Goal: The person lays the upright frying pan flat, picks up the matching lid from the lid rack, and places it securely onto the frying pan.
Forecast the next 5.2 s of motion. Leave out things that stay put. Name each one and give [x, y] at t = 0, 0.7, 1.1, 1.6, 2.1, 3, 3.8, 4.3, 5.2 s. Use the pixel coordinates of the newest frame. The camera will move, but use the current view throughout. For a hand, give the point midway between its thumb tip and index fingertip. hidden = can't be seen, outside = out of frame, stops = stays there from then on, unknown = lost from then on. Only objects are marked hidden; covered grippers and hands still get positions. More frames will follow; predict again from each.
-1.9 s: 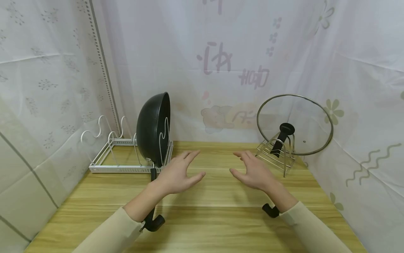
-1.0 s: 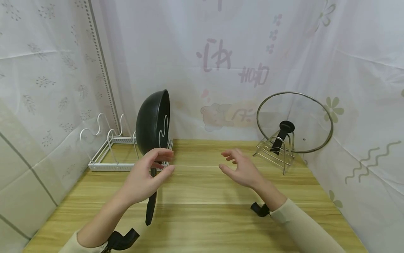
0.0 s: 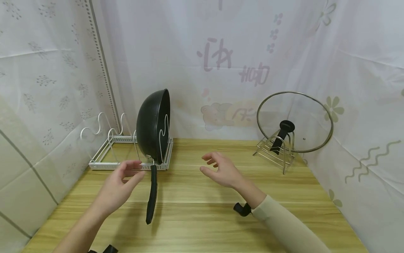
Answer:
left hand: [138, 168] [153, 189] [157, 194] [160, 196] [160, 199] [156, 203] [153, 208] stops
right hand: [196, 165] [177, 167] [170, 165] [154, 164] [143, 166] [137, 168] [142, 170] stops

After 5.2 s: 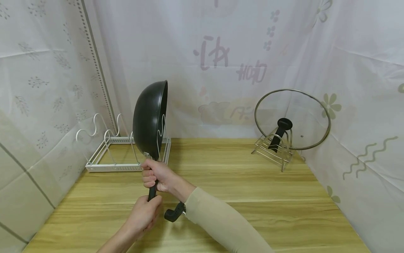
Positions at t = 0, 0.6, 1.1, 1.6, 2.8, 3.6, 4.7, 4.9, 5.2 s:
black frying pan: [150, 121] [149, 115] [147, 109] [145, 102] [150, 89] [171, 88] [192, 96] [197, 100] [204, 104]
left hand: [152, 208] [152, 207] [153, 205] [153, 203] [159, 201] [169, 202] [183, 202] stops
right hand: [139, 169] [139, 168] [138, 165] [137, 164] [141, 161] [156, 161] [175, 156] [179, 156] [184, 155]

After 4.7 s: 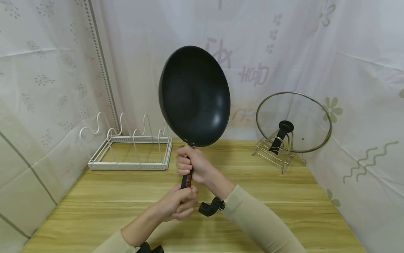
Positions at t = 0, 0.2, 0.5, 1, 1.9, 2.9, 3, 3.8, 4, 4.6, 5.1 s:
black frying pan: [194, 97] [200, 100] [206, 105] [211, 108] [210, 114] [215, 122] [216, 123] [219, 125] [220, 125] [220, 128] [220, 131]
left hand: [184, 201] [185, 201] [186, 201] [189, 199] [197, 192] [199, 185] stops
right hand: [177, 156] [181, 155] [186, 154] [190, 153] [191, 151] [196, 152] [196, 152] [199, 152] stops

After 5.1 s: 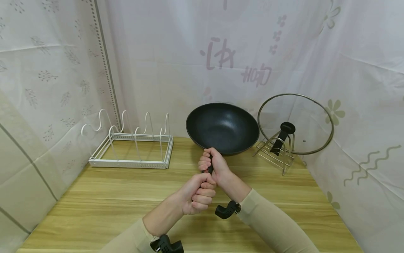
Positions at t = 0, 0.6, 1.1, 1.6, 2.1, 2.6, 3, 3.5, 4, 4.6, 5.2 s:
black frying pan: [222, 131] [222, 135] [224, 139] [224, 141] [225, 143] [225, 144] stops
left hand: [202, 187] [202, 189] [202, 192] [204, 194] [207, 196] [207, 195] [206, 196] [206, 197] [206, 195] [201, 188] [187, 178]
right hand: [202, 154] [202, 157] [203, 161] [204, 164] [206, 165] [206, 165] [205, 167] [205, 168] [204, 167] [210, 173] [233, 172]

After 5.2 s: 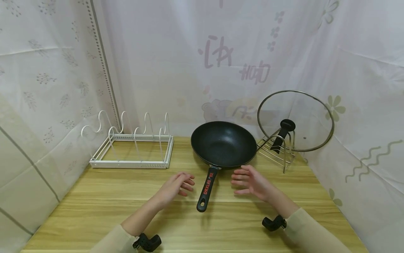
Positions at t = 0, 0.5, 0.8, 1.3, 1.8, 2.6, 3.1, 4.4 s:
left hand: [187, 177] [182, 175] [183, 174] [196, 172] [207, 176] [208, 179] [206, 179] [183, 173]
right hand: [233, 171] [242, 173] [249, 170] [257, 157] [255, 146] [252, 142] [252, 143] [247, 149]

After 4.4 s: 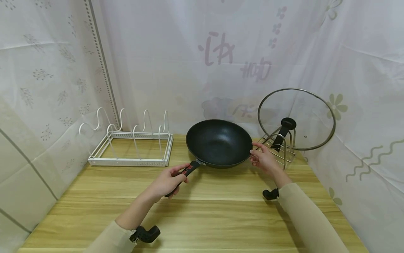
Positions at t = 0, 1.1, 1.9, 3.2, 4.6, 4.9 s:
left hand: [183, 172] [174, 167] [169, 163] [166, 159] stops
right hand: [247, 147] [244, 151] [243, 153] [241, 155] stops

